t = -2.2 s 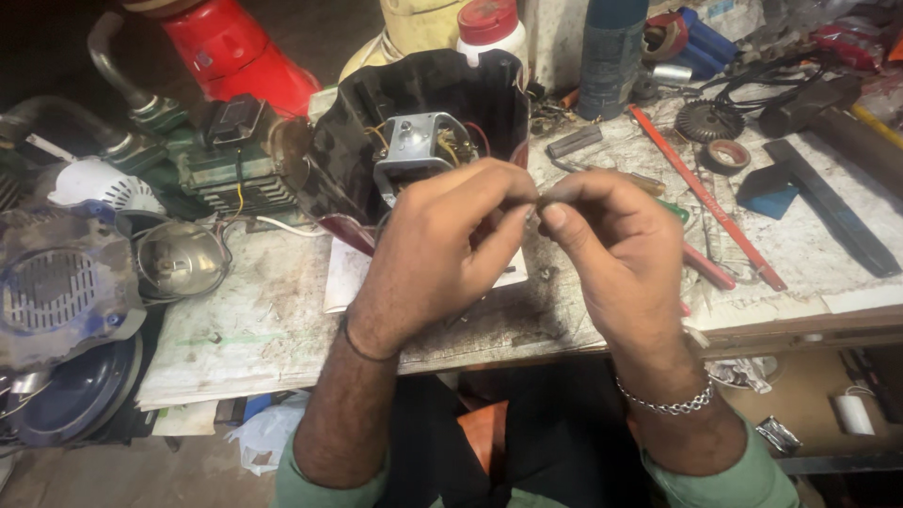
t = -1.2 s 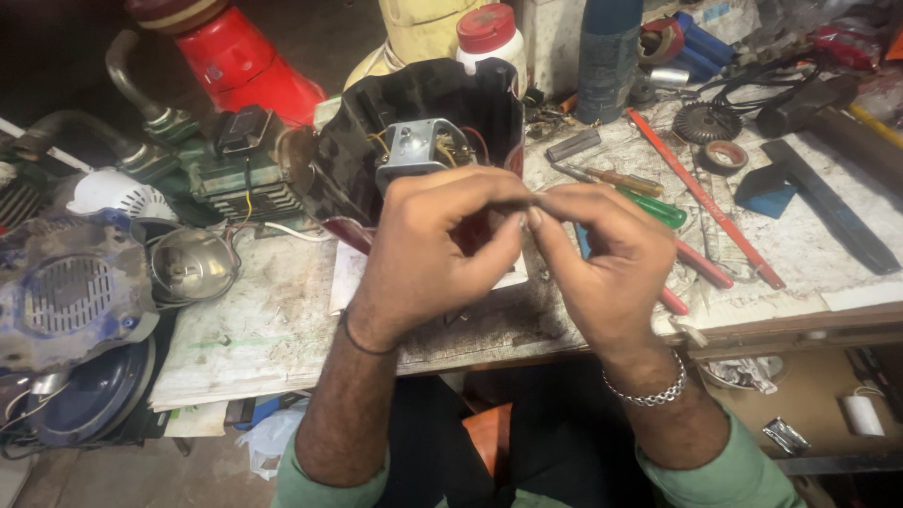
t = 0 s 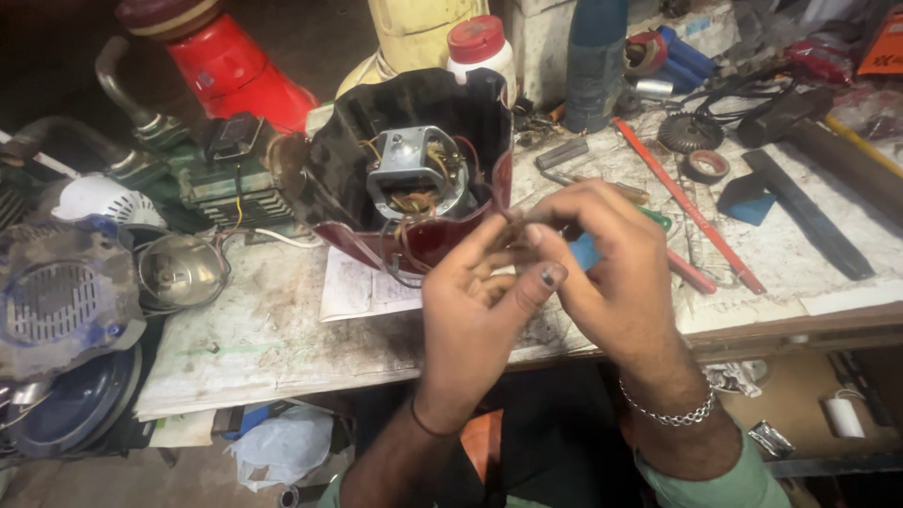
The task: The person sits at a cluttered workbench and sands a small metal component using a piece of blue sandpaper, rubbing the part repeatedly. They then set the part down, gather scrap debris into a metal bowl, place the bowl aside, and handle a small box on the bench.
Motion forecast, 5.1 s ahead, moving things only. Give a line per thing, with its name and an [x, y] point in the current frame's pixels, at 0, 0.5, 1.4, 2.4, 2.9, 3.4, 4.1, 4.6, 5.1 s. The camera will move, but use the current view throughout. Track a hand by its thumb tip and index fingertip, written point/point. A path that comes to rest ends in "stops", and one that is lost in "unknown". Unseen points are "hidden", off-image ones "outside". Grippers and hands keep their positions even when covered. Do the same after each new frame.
bunch of motor lead wires: [399, 261] [400, 258] [387, 253] [380, 245] [381, 243] [381, 247] [378, 254] hidden hidden
left hand: [551, 268]/[522, 210] [497, 234]/[510, 228] [496, 234]/[499, 208] [488, 220]/[490, 197] [494, 224]/[496, 201] [507, 234]/[506, 207] [505, 231]/[531, 194] [514, 208]/[509, 190] [509, 203]/[506, 190]
right hand: [534, 234]/[538, 216] [528, 237]/[534, 223] [517, 236]/[524, 224] [523, 235]/[537, 221] [520, 237]/[535, 223] [518, 241]/[534, 228] [536, 222]/[543, 212] [553, 208]/[573, 192] [534, 217]/[590, 171]

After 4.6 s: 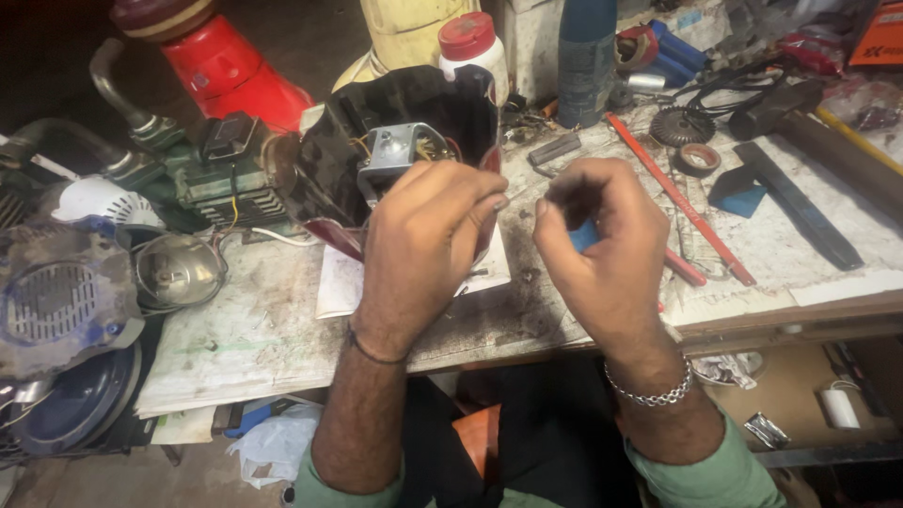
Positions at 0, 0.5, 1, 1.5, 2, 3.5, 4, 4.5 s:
left hand: [501, 204]/[496, 186] [497, 199]/[493, 187] [497, 206]/[498, 187] [496, 201]/[497, 191] [491, 200]/[492, 191] [495, 212]/[489, 194] [491, 222]/[498, 204] [475, 208]/[484, 194]
right hand: [542, 204]/[561, 188] [523, 213]/[576, 166] [517, 203]/[555, 175] [524, 208]/[533, 168] [505, 212]/[498, 202] [534, 222]/[507, 196] [519, 227]/[525, 211] [522, 223]/[531, 212]

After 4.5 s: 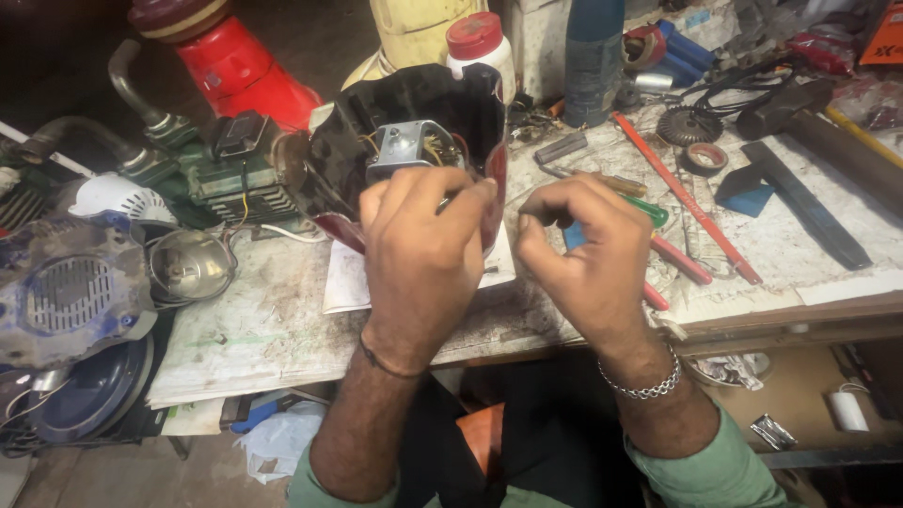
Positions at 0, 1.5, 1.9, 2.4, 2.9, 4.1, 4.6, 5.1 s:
round clear plastic bowl of small parts: [729, 371] [729, 371] [729, 371] [734, 380] [827, 423] [563, 286] [553, 279] [553, 279]
crumpled white paper: [735, 371] [735, 371] [735, 371] [735, 371] [858, 440] [573, 301] [589, 306] [587, 293]
left hand: [481, 205]/[490, 190] [411, 204]/[417, 190] [400, 211]/[415, 190] [401, 215]/[417, 198] [396, 209]/[412, 193] [491, 202]/[485, 203] [493, 208]/[491, 201] [498, 206]/[496, 197]
right hand: [527, 220]/[536, 209] [737, 463]/[757, 460] [748, 428]/[776, 426] [767, 397]/[775, 388] outside [640, 292]/[657, 256] [580, 337]/[572, 315] [590, 323]/[557, 278]

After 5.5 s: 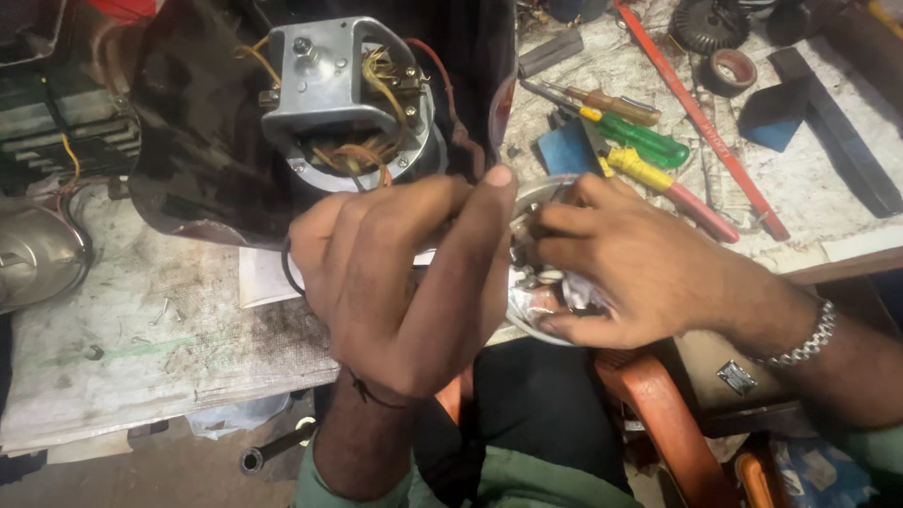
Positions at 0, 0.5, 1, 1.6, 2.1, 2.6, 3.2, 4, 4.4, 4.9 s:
round clear plastic bowl of small parts: [567, 261] [567, 261] [567, 261] [558, 272] [585, 291] [592, 283] [563, 258] [586, 262] stops
crumpled white paper: [583, 291] [615, 302] [610, 298] [609, 309] [638, 310] [632, 350] [612, 317] [589, 280] [571, 280] [579, 293]
bunch of motor lead wires: [291, 261] [284, 268] [278, 270] [344, 275] stops
left hand: [505, 177]/[499, 179] [500, 188]/[496, 194] [499, 201]/[494, 193] [572, 384]/[486, 301] [588, 354]/[530, 354] [577, 349]/[533, 352] [646, 396]/[557, 220] [579, 282]/[562, 247] [564, 274]/[550, 251] [575, 279]/[557, 253]
right hand: [556, 325]/[532, 252] [583, 345]/[579, 281] [578, 334]/[576, 284] [563, 318]/[560, 282] [566, 344]/[608, 279] [575, 342]/[578, 308] [554, 309]/[553, 244] [633, 266]/[630, 247] [613, 259]/[596, 208] [669, 187]/[654, 185]

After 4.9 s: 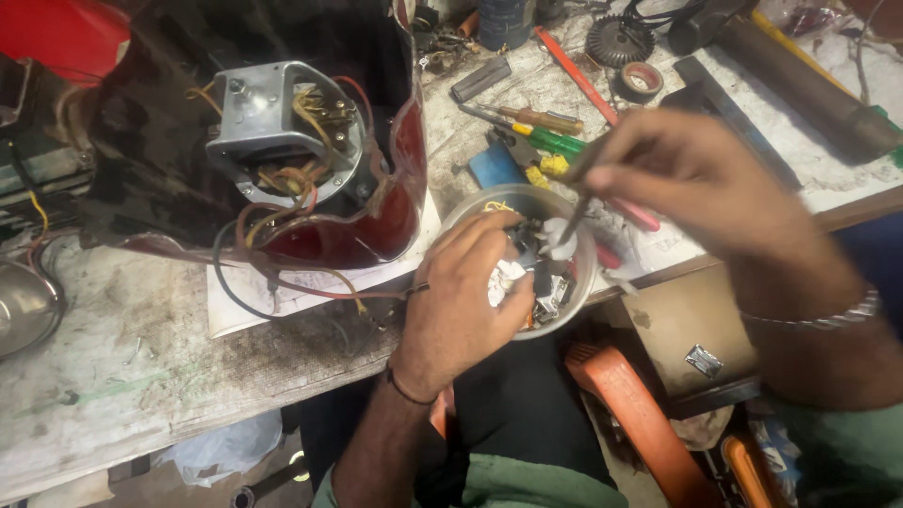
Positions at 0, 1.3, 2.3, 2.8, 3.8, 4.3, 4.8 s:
round clear plastic bowl of small parts: [519, 262] [529, 286] [543, 279] [647, 340] [666, 304] stops
crumpled white paper: [504, 281] [542, 313] [540, 304] [651, 365] [664, 305] stops
left hand: [527, 277]/[508, 255] [546, 331]/[525, 334] [545, 308]/[523, 241] [620, 409]/[569, 256] [533, 292]/[528, 270] [506, 248]/[493, 229] [496, 248]/[480, 220]
right hand: [591, 184]/[579, 185] [602, 284]/[614, 278] [585, 269]/[591, 248] [700, 315]/[690, 265] [672, 295]/[683, 255] [706, 349]/[709, 321] [684, 369]/[687, 328]

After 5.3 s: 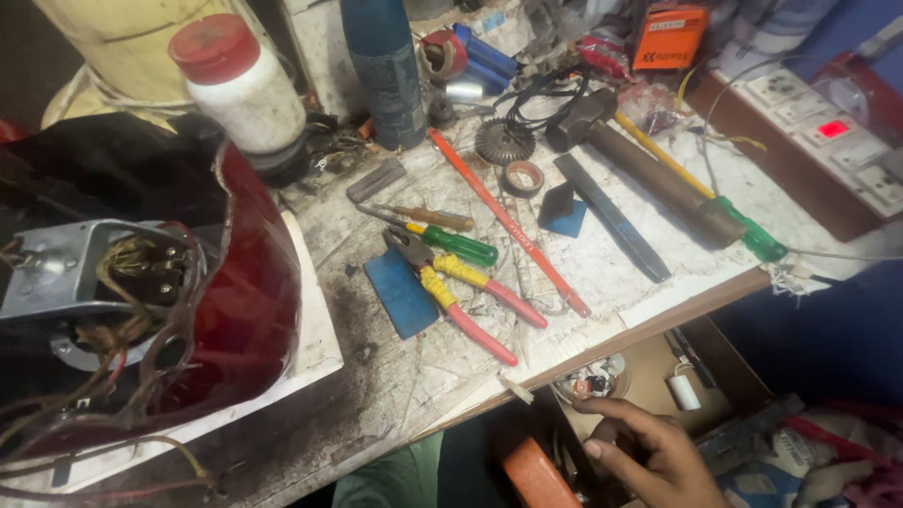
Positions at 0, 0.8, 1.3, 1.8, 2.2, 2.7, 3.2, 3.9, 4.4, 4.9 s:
small white and yellow cardboard box: hidden hidden outside [458, 328] [472, 336] [488, 327] [499, 335] [505, 345] [498, 344] [482, 331]
small beige cylinder: hidden hidden hidden hidden hidden hidden [488, 270] hidden hidden [651, 271]
left hand: [433, 318]/[411, 283] [435, 403]/[383, 343] outside/[423, 447] [499, 397]/[366, 297] [523, 394]/[396, 320] [496, 390]/[431, 317] [495, 400]/[399, 290] [512, 416]/[402, 309] [508, 409]/[394, 313] [500, 399]/[410, 318]
right hand: [595, 451]/[583, 408] [627, 472]/[607, 411] [577, 498]/[569, 406] [457, 402]/[494, 268] [475, 385]/[483, 258] [601, 248]/[577, 214] [566, 294]/[542, 275] [546, 295]/[483, 248] [558, 292]/[552, 286] [675, 321]/[665, 247]

